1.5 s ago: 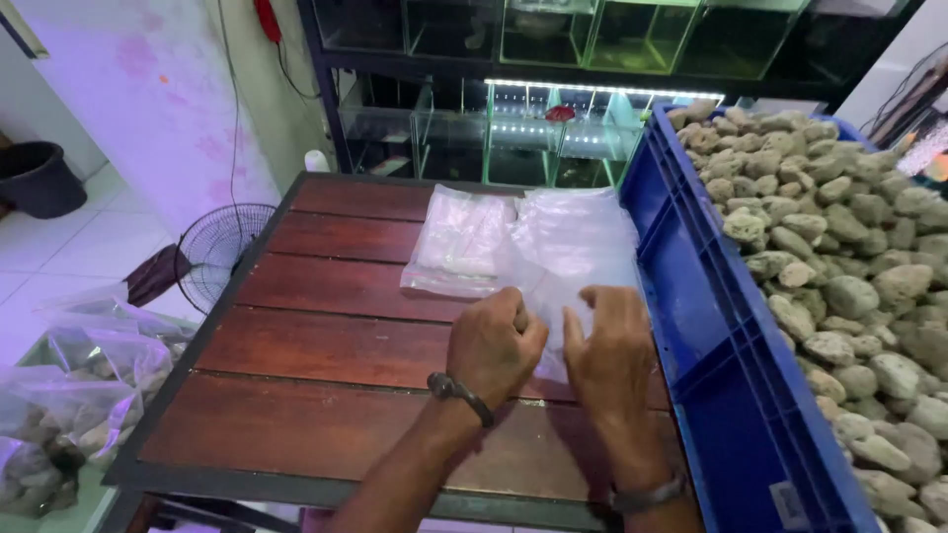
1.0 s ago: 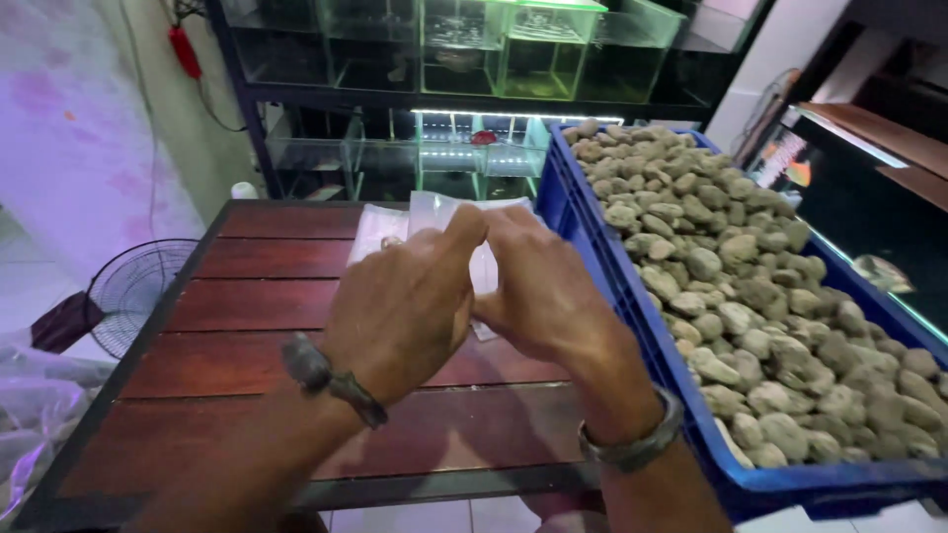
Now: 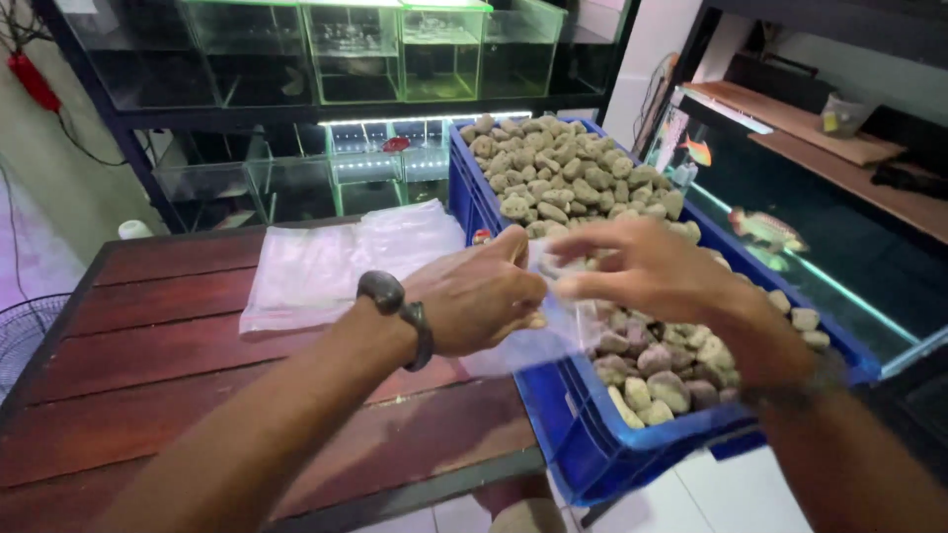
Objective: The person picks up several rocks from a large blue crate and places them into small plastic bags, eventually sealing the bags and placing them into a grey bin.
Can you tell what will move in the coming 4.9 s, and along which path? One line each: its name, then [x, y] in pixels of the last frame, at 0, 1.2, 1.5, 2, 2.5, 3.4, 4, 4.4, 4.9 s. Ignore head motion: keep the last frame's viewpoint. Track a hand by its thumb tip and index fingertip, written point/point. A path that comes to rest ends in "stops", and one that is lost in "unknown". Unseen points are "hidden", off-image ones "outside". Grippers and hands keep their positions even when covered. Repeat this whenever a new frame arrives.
clear zip bag: [530, 329] [530, 335] [539, 320] [528, 319] [527, 328] [527, 344] [500, 364] [489, 361] [498, 358]
handful of grey rocks: hidden hidden hidden hidden [628, 329] [522, 242] [505, 275] hidden hidden
left hand: [534, 322]/[532, 310] [540, 328]/[518, 321] [540, 316]/[513, 316] [528, 314]/[505, 312] [526, 312]/[511, 310] [541, 315]/[525, 319] [505, 343]/[493, 342] [497, 341]/[473, 340] [496, 338]/[492, 330]
right hand: [558, 289]/[547, 257] [609, 370]/[620, 348] [610, 367]/[609, 342] [603, 349]/[601, 335] [613, 368]/[600, 326] [513, 185]/[517, 216] [490, 216]/[488, 256] [553, 199]/[540, 225] [593, 371]/[556, 321]

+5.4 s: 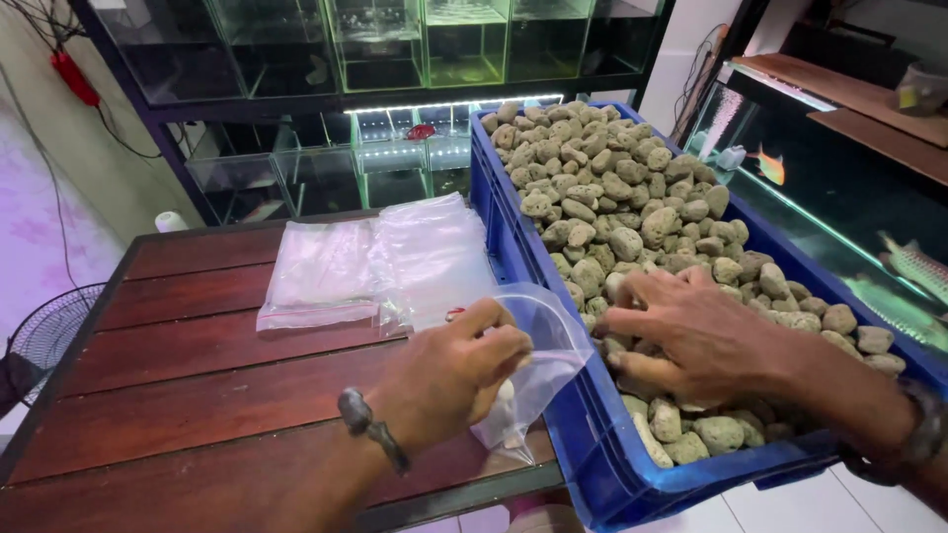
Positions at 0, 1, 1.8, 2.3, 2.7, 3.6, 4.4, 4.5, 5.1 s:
clear zip bag: [527, 373] [531, 388] [521, 371] [526, 374] [526, 370] [524, 376] [523, 385] [521, 386] [490, 393]
handful of grey rocks: [640, 338] [522, 304] hidden hidden hidden hidden hidden hidden hidden
handful of grey rocks: hidden hidden hidden [702, 283] [706, 278] [708, 252] [521, 279] [516, 277] [529, 329]
left hand: [522, 367]/[521, 350] [531, 367]/[531, 345] [511, 357]/[509, 359] [517, 359]/[515, 361] [519, 362]/[516, 361] [517, 362]/[513, 362] [521, 353]/[519, 353] [513, 349]/[516, 350] [505, 315]/[506, 315]
right hand: [612, 367]/[596, 339] [493, 265]/[510, 301] [708, 289]/[720, 243] [665, 301]/[690, 267] [670, 291]/[693, 275] [690, 208]/[683, 213] [500, 205]/[495, 208] [493, 223]/[490, 219] [491, 245]/[486, 259]

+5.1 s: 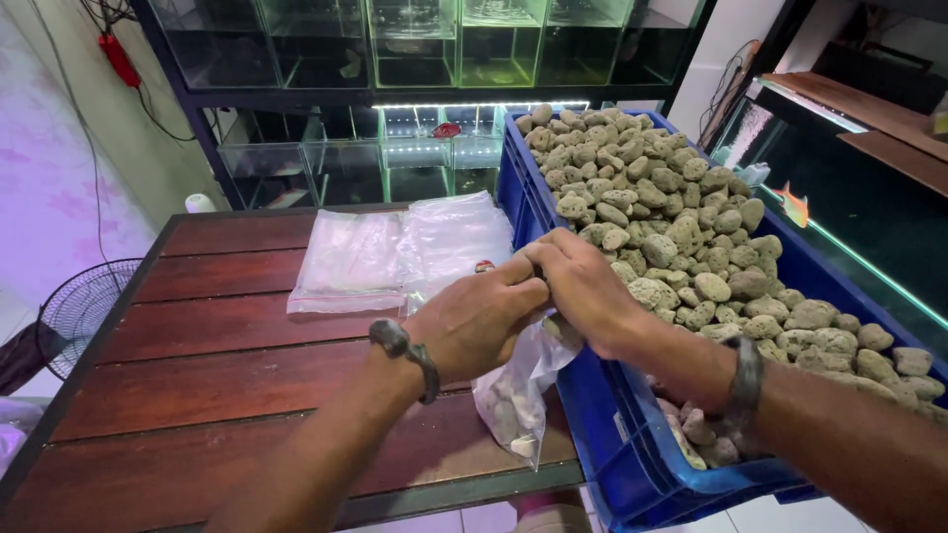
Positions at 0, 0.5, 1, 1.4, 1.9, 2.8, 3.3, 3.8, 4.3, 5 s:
clear zip bag: [521, 385] [520, 376] [520, 356] [517, 358] [513, 359] [512, 369] [521, 361] [518, 363] [515, 364] [507, 369]
handful of grey rocks: [560, 326] [536, 337] hidden hidden hidden hidden hidden hidden hidden hidden
left hand: [541, 309]/[541, 310] [526, 310]/[533, 310] [512, 311]/[514, 310] [518, 324]/[511, 321] [513, 324]/[506, 319] [511, 331]/[526, 325] [510, 335]/[520, 328] [512, 335]/[524, 326] [507, 336]/[519, 330] [503, 336]/[512, 330]
right hand: [528, 240]/[520, 254] [516, 248]/[517, 273] [644, 328]/[644, 320] [675, 380]/[669, 383] [691, 365]/[711, 377] [508, 277]/[514, 303] [609, 290]/[581, 246] [608, 297]/[614, 290] [611, 283]/[640, 288] [522, 237]/[531, 280]

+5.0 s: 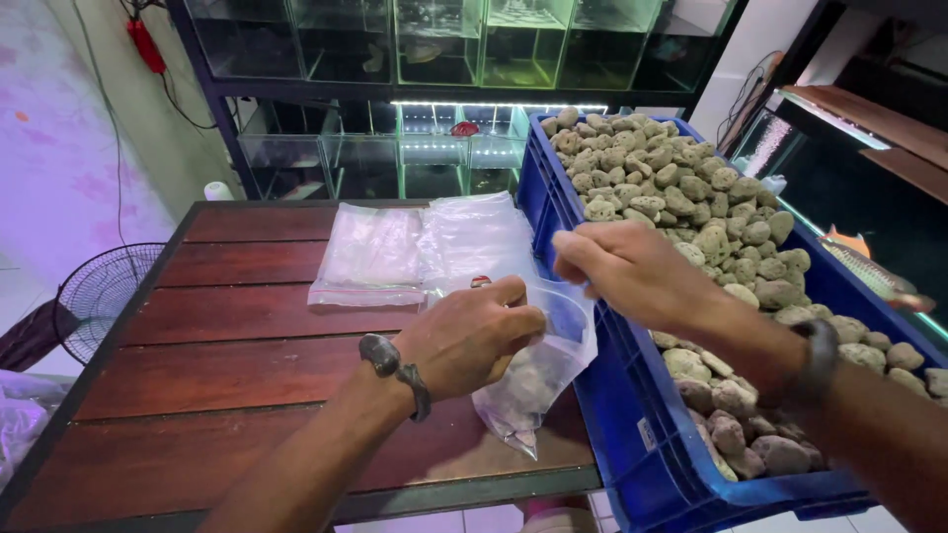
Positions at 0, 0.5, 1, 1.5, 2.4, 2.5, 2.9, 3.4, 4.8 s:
clear zip bag: [533, 370] [521, 364] [459, 309] [414, 330] [402, 319] [403, 320] [403, 317] [403, 320] [392, 319]
left hand: [530, 337]/[538, 331] [490, 327]/[500, 310] [408, 286]/[394, 280] [380, 303]/[372, 284] [401, 272]/[391, 267] [402, 278]/[390, 270] [404, 279]/[384, 259] [409, 285]/[387, 267] [377, 276]/[370, 269]
right hand: [555, 239]/[562, 282] [573, 354]/[579, 355] [500, 277]/[521, 231] [465, 284]/[488, 215] [434, 270]/[440, 268] [431, 277]/[435, 274] [426, 277]/[432, 278] [423, 283]/[425, 279] [382, 277]/[408, 284]

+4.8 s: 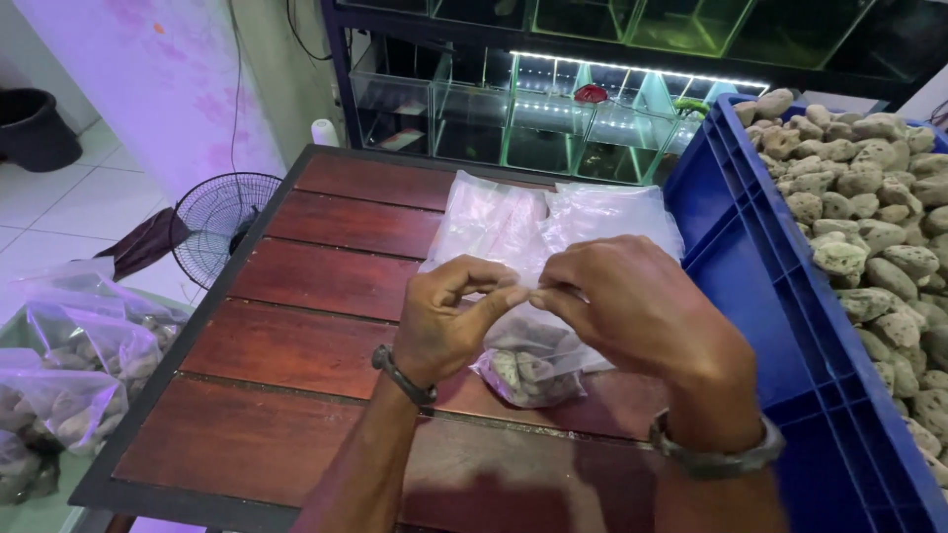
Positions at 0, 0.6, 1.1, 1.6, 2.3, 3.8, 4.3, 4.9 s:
clear zip bag: [530, 349] [541, 338] [545, 327] [569, 274] [604, 293] [98, 429] [78, 428] [21, 435]
left hand: [523, 294]/[514, 281] [505, 272]/[493, 255] [545, 364]/[531, 287] [547, 324]/[531, 288] [550, 308]/[555, 282] [52, 464]/[80, 459] [10, 457]/[44, 479] outside
right hand: [528, 295]/[553, 306] [641, 287]/[661, 312] [579, 296]/[587, 323] [556, 321]/[569, 354] [599, 285]/[578, 278] [80, 405]/[95, 412] [11, 401]/[37, 390] [391, 285]/[397, 277]

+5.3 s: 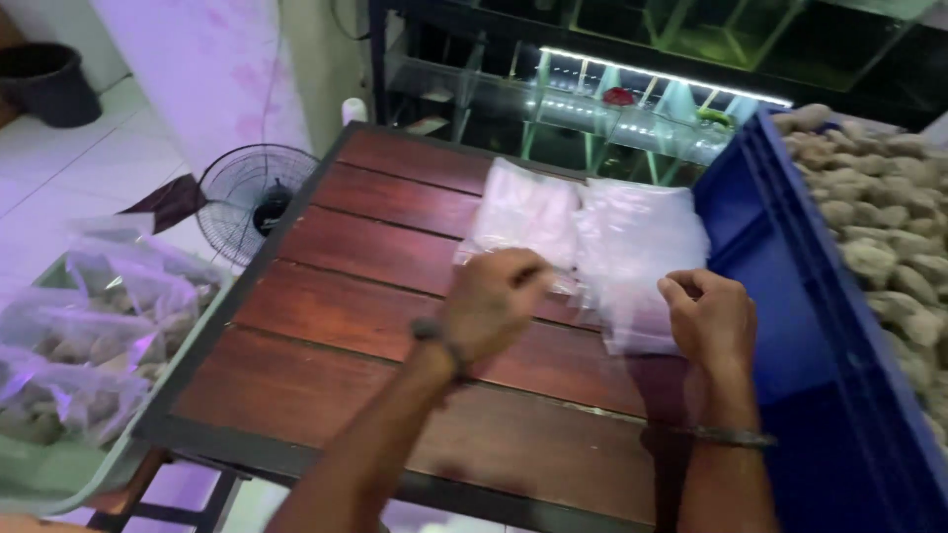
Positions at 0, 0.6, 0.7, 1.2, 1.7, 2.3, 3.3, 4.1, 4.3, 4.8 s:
clear zip bag: [640, 274] [641, 279] [647, 278] [653, 283] [654, 282] [658, 284] [656, 296] [660, 284] [640, 285] [662, 305]
left hand: [558, 276]/[558, 275] [625, 318]/[617, 294] [619, 304]/[609, 281] [618, 270]/[592, 256] [630, 283]/[634, 281] [631, 277]/[628, 295] [635, 289]/[632, 299] [646, 290]/[621, 307] [631, 302]/[610, 302] [645, 271]/[634, 302]
right hand: [664, 283]/[670, 279] [646, 319]/[652, 301] [647, 309]/[651, 289] [649, 291]/[644, 292] [636, 301]/[630, 299] [639, 298]/[634, 303] [645, 302]/[639, 295] [650, 291]/[642, 295] [643, 288]/[633, 297] [634, 328]/[651, 294]

